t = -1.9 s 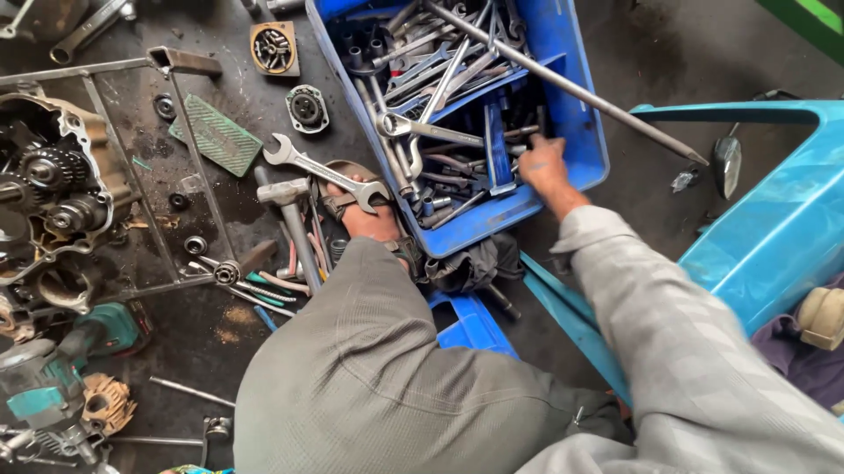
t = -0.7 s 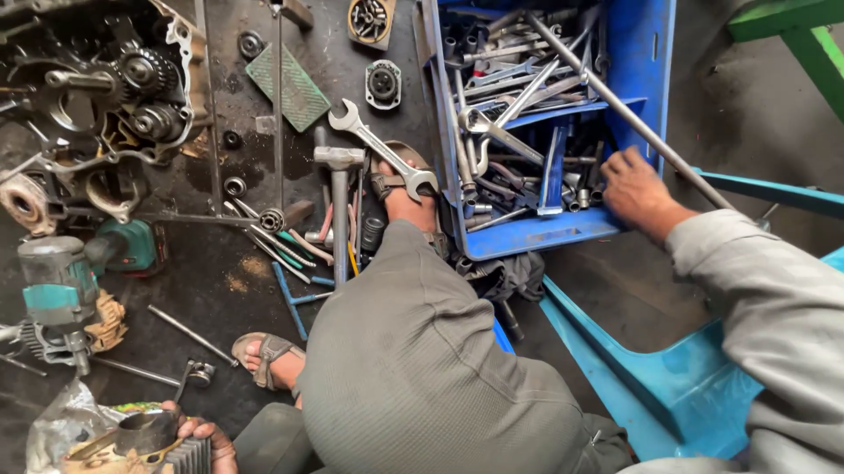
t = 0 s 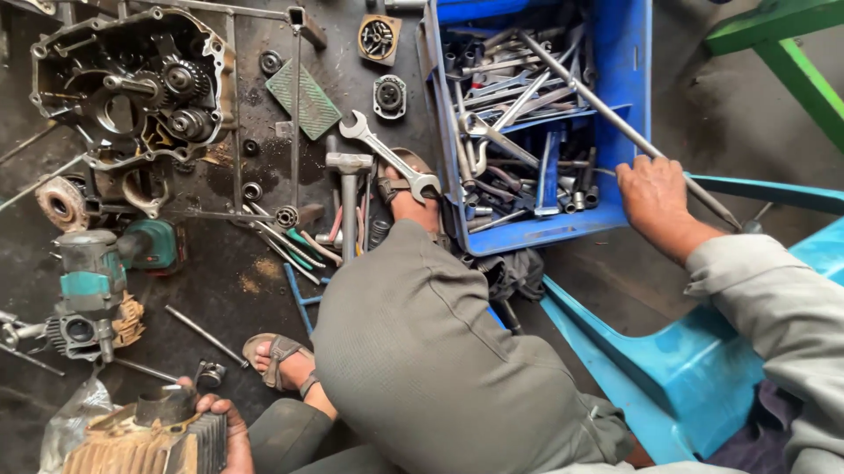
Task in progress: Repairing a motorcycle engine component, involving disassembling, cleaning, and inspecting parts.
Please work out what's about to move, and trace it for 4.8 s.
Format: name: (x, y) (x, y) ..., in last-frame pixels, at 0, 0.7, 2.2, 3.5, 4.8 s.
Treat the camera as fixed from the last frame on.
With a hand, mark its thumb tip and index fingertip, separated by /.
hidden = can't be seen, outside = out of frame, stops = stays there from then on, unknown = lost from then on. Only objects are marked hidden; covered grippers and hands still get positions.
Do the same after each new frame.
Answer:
rusty finned engine cylinder block: (152, 437) (187, 470) (227, 473) outside outside
flat steel scraper blade: hidden (463, 196) (142, 459) outside outside
left hand: (159, 425)/(170, 393) outside/(146, 463) outside/(184, 454) outside/(193, 459) outside/(194, 450)
right hand: (630, 183)/(628, 182) (513, 272)/(510, 223) (138, 463)/(118, 450) outside outside

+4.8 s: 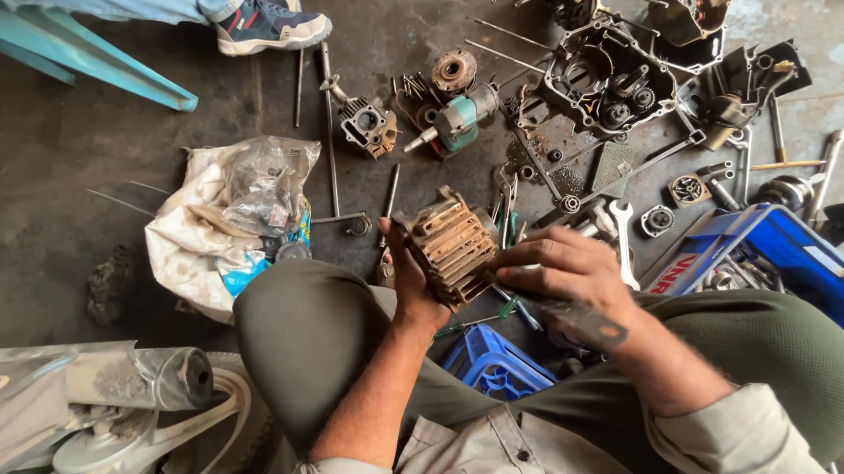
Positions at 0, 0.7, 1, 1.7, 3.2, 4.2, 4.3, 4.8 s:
flat steel scraper blade: (561, 311) (574, 288) (573, 279) (579, 293) (556, 278) (552, 264) (552, 264) (550, 249)
left hand: (380, 228)/(446, 210) (387, 226)/(444, 209) (386, 222)/(445, 207) (391, 221)/(437, 212) (384, 221)/(433, 208) (393, 215)/(426, 212) (394, 215)/(426, 214) (408, 215)/(429, 214)
right hand: (515, 291)/(503, 272) (528, 277)/(516, 260) (535, 266)/(523, 256) (551, 280)/(530, 265) (534, 268)/(509, 254) (528, 261)/(512, 251) (531, 262)/(511, 251) (523, 258)/(513, 247)

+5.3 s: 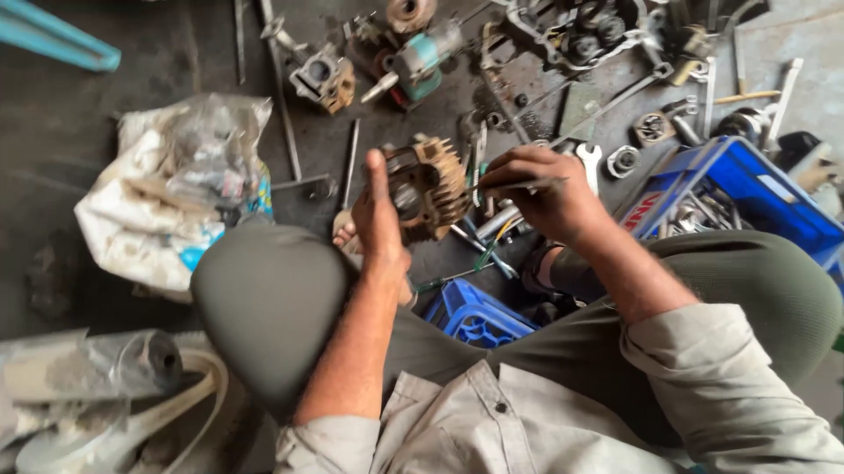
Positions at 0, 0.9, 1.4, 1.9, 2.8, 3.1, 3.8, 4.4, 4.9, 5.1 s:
rusty finned engine cylinder block: (422, 190) (410, 202) (417, 202) (385, 204) (383, 257) (403, 252) (390, 269) (407, 292) (417, 302) (411, 293)
flat steel scraper blade: (514, 186) (560, 156) (607, 101) (467, 298) (466, 261) (466, 250) (554, 182) (420, 277) (460, 206) (465, 177)
small blue plastic stool: (475, 316) (475, 316) (475, 316) (475, 316) (481, 292) (481, 347) stops
green-handled screwdriver: (443, 279) (443, 279) (443, 279) (443, 279) (443, 279) (443, 279) (443, 279) (443, 279) (437, 210) (440, 204)
left hand: (372, 156)/(401, 161) (337, 180)/(383, 173) (332, 174)/(373, 161) (299, 194)/(358, 175) (298, 257)/(364, 234) (324, 251)/(364, 227) (307, 267)/(345, 232) (326, 286)/(376, 264) (328, 281)/(373, 265) (330, 278)/(370, 265)
right hand: (495, 194)/(485, 183) (510, 167)/(505, 152) (551, 122)/(554, 108) (468, 306)/(465, 296) (458, 332)/(455, 329) (458, 282)/(463, 275) (521, 194)/(522, 187) (426, 299)/(426, 290) (445, 209)/(441, 216) (453, 180)/(448, 184)

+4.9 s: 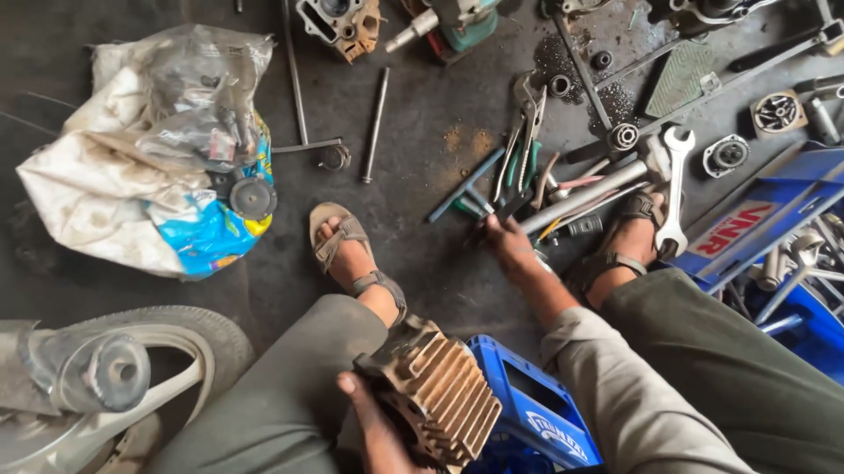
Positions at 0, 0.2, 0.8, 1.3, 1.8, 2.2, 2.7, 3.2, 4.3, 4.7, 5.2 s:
rusty finned engine cylinder block: (433, 392) (427, 382) (426, 357) (447, 363) (452, 343) (389, 338) (419, 334) (416, 334) (417, 335) (403, 340) (413, 331)
flat steel scraper blade: (501, 217) (512, 185) (537, 164) (597, 378) (610, 425) outside (568, 356) (549, 358) (569, 372) (551, 383) (576, 383)
green-handled screwdriver: (475, 212) (480, 206) (495, 191) stops
left hand: (332, 366)/(388, 329) (334, 367)/(384, 329) (335, 355)/(386, 309) (367, 349)/(415, 313) (374, 337)/(418, 302) (302, 370)/(339, 290) (322, 355)/(347, 283) (321, 359)/(345, 283) (325, 355)/(364, 282) (316, 360)/(373, 279) (321, 361)/(365, 285)
right hand: (484, 219)/(478, 224) (497, 187)/(491, 188) (506, 178)/(511, 186) (567, 373)/(574, 356) (598, 418)/(612, 409) (538, 468)/(558, 447) (541, 358)/(553, 352) (532, 361)/(543, 353) (536, 373)/(570, 340) (527, 385)/(561, 353) (545, 388)/(578, 353)

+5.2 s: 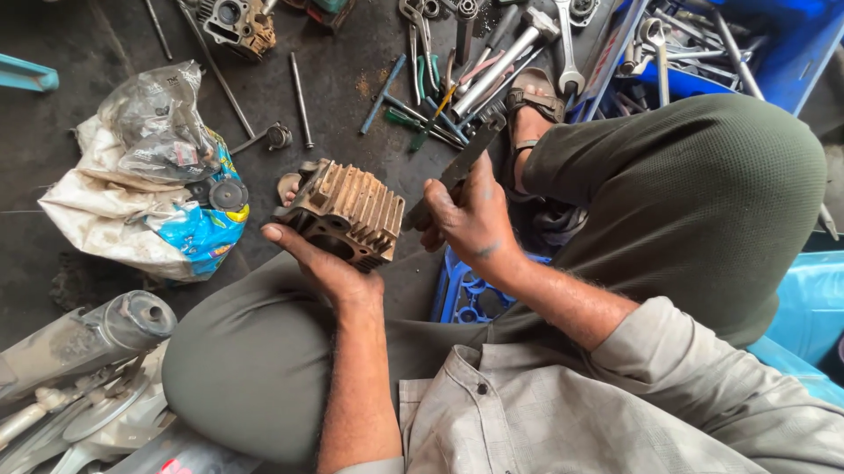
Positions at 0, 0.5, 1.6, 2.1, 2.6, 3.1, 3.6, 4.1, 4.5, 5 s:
rusty finned engine cylinder block: (344, 213) (342, 209) (336, 216) (328, 214) (338, 210) (346, 213) (361, 221) (364, 223) (372, 223) (356, 228)
flat steel scraper blade: (454, 172) (454, 167) (452, 188) (446, 188) (447, 181) (453, 183) (490, 217) (487, 263) (487, 238) (489, 242)
left hand: (266, 238)/(300, 201) (263, 233)/(294, 204) (258, 241)/(290, 195) (254, 244)/(292, 192) (276, 238)/(322, 191) (284, 232)/(327, 189) (283, 244)/(315, 191) (283, 246)/(305, 196) (294, 237)/(300, 204) (283, 247)/(323, 193)
right hand: (429, 182)/(449, 153) (428, 179)/(450, 143) (427, 194)/(447, 185) (417, 199)/(437, 187) (430, 196)/(433, 176) (425, 207)/(425, 193) (446, 231)/(450, 217) (460, 256)/(448, 239) (448, 237)/(452, 229) (454, 244)/(458, 238)

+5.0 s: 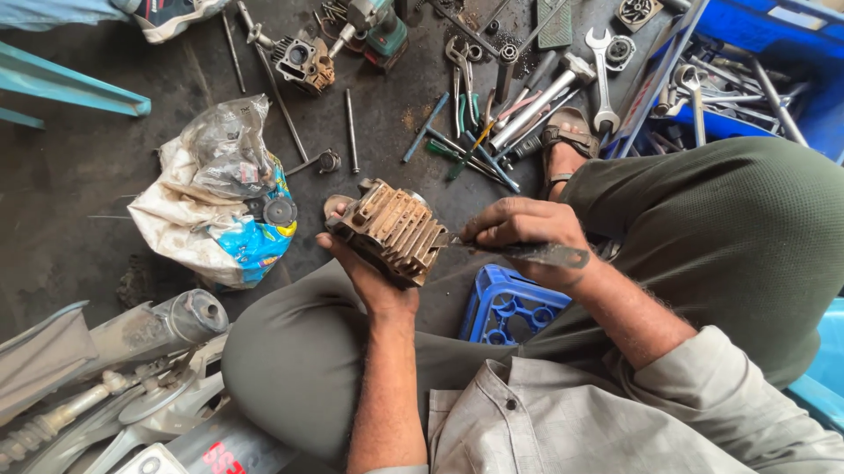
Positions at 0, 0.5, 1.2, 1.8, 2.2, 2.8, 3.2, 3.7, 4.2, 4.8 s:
flat steel scraper blade: (518, 250) (511, 244) (518, 244) (518, 243) (501, 250) (509, 248) (488, 242) (488, 233) (493, 237) (483, 223)
left hand: (321, 246)/(360, 199) (330, 239)/(369, 197) (326, 239)/(368, 194) (329, 235)/(343, 198) (324, 237)/(351, 196) (325, 233)/(355, 193) (326, 233)/(356, 194) (326, 232)/(347, 201) (328, 233)/(354, 196) (332, 231)/(356, 200)
right hand: (484, 250)/(488, 244) (480, 239)/(478, 237) (505, 258)/(491, 242) (494, 262)/(488, 246) (493, 264)/(478, 245) (492, 261)/(478, 244) (487, 255)/(470, 240) (478, 248)/(469, 236) (483, 244)/(468, 234) (464, 231)/(463, 221)

